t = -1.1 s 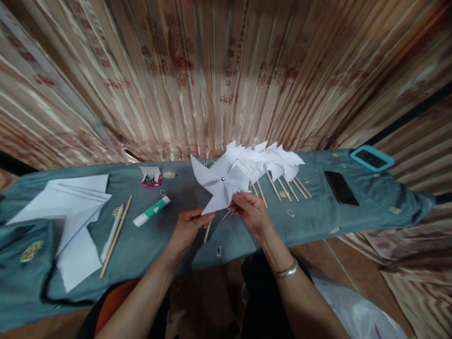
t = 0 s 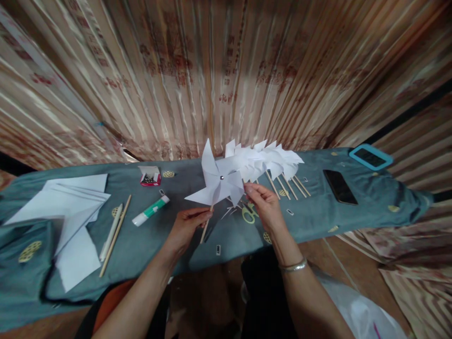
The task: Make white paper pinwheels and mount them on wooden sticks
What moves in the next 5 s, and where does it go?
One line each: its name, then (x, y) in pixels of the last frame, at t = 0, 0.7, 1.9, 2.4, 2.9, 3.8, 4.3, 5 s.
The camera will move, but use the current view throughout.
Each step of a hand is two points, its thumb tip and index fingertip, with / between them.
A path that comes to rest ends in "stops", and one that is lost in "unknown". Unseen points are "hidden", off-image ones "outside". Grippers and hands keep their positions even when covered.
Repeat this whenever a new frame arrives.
white paper pinwheel on a wooden stick: (221, 178) (220, 178) (207, 172) (207, 168) (220, 176) (222, 178) (219, 176) (219, 176)
right hand: (247, 188)/(245, 187) (236, 195)/(235, 199) (206, 222)/(209, 227) (201, 225)/(203, 230) (252, 180)/(248, 178) (241, 184)/(240, 190) (233, 189)/(232, 197) (222, 195)/(218, 205)

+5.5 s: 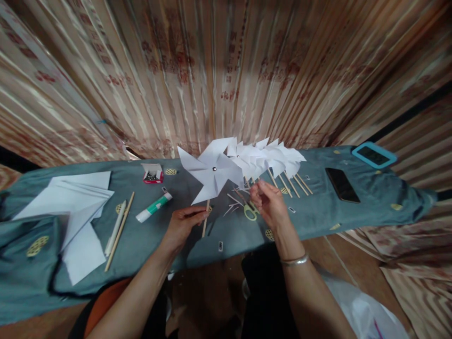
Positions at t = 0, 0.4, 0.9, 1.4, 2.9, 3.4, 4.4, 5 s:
white paper pinwheel on a wooden stick: (214, 170) (230, 183) (229, 184) (225, 182) (220, 177) (226, 182) (222, 180) (219, 179)
left hand: (211, 213)/(208, 210) (215, 225)/(214, 222) (214, 226)/(214, 222) (214, 224)/(213, 220) (210, 220)/(207, 217) (212, 225)/(212, 223) (212, 223)/(211, 220) (213, 222)/(210, 219)
right hand: (258, 181)/(253, 189) (255, 176)/(245, 179) (247, 182)/(244, 184) (241, 185)/(238, 188) (254, 181)/(249, 195) (247, 181)/(245, 184) (240, 187)/(239, 191) (235, 191)/(234, 195)

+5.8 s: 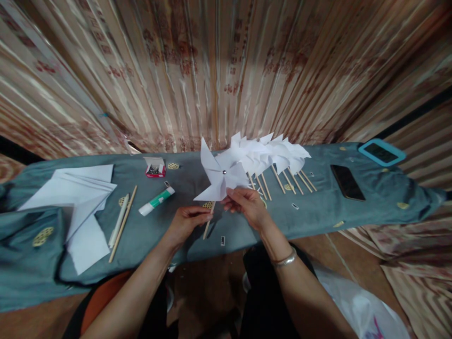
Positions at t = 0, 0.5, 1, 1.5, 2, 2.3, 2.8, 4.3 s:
right hand: (228, 190)/(224, 201) (260, 175)/(256, 180) (246, 179)/(245, 179) (243, 183)/(242, 185) (238, 185)/(237, 190) (235, 186)/(235, 192) (229, 188)/(230, 197) (241, 180)/(240, 180)

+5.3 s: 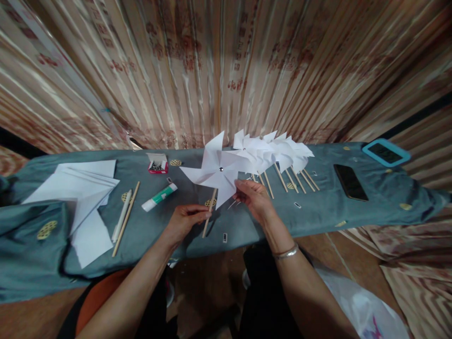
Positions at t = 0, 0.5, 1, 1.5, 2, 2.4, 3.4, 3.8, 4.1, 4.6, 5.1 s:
white paper pinwheel on a wooden stick: (220, 170) (220, 170) (220, 169) (216, 162) (239, 139) (237, 146) (234, 151) stops
left hand: (213, 214)/(212, 211) (215, 214)/(212, 211) (215, 214)/(213, 211) (220, 205)/(218, 203) (217, 201)/(218, 197) (211, 201)/(212, 197) (185, 203)/(190, 205) unknown
right hand: (236, 182)/(235, 188) (233, 184)/(233, 190) (227, 186)/(226, 193) (213, 196)/(213, 198) (241, 171)/(239, 176) (247, 167)/(247, 170) (209, 193)/(203, 191) (142, 335)/(119, 335) unknown

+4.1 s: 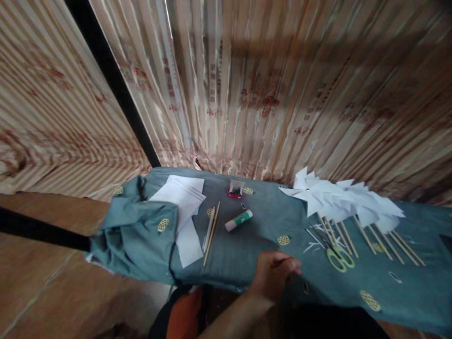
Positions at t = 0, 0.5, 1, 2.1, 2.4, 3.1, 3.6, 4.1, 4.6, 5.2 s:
white square paper sheet: hidden (184, 207) (185, 207) (273, 187) (288, 231) (289, 248) (279, 244) stops
left hand: (299, 260)/(303, 271) (319, 282)/(324, 285) (319, 295)/(327, 305) (299, 267)/(302, 270) (262, 248)/(252, 223) (266, 263)/(273, 252) (278, 294)/(286, 266) (278, 294)/(281, 262) stops

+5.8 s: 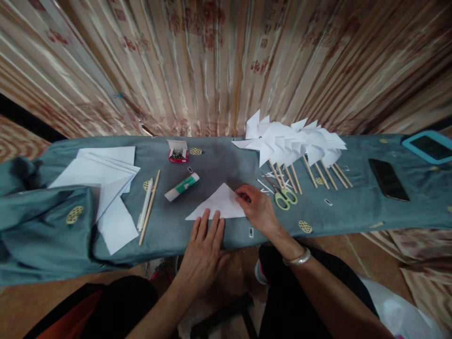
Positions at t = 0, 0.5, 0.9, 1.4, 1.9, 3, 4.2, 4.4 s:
white square paper sheet: (220, 203) (220, 203) (220, 203) (220, 204) (223, 203) (226, 206) (233, 217) (234, 227)
left hand: (225, 249)/(225, 221) (222, 249)/(224, 221) (227, 250)/(228, 223) (228, 250)/(228, 222) (226, 247)/(228, 222) (204, 246)/(208, 222) (213, 236)/(213, 235) (225, 241)/(228, 242)
right hand: (239, 197)/(235, 195) (239, 197)/(234, 196) (238, 197)/(234, 197) (230, 208)/(232, 192) (263, 212)/(267, 191) (252, 218)/(248, 198) (254, 235)/(249, 216) (255, 248)/(246, 225)

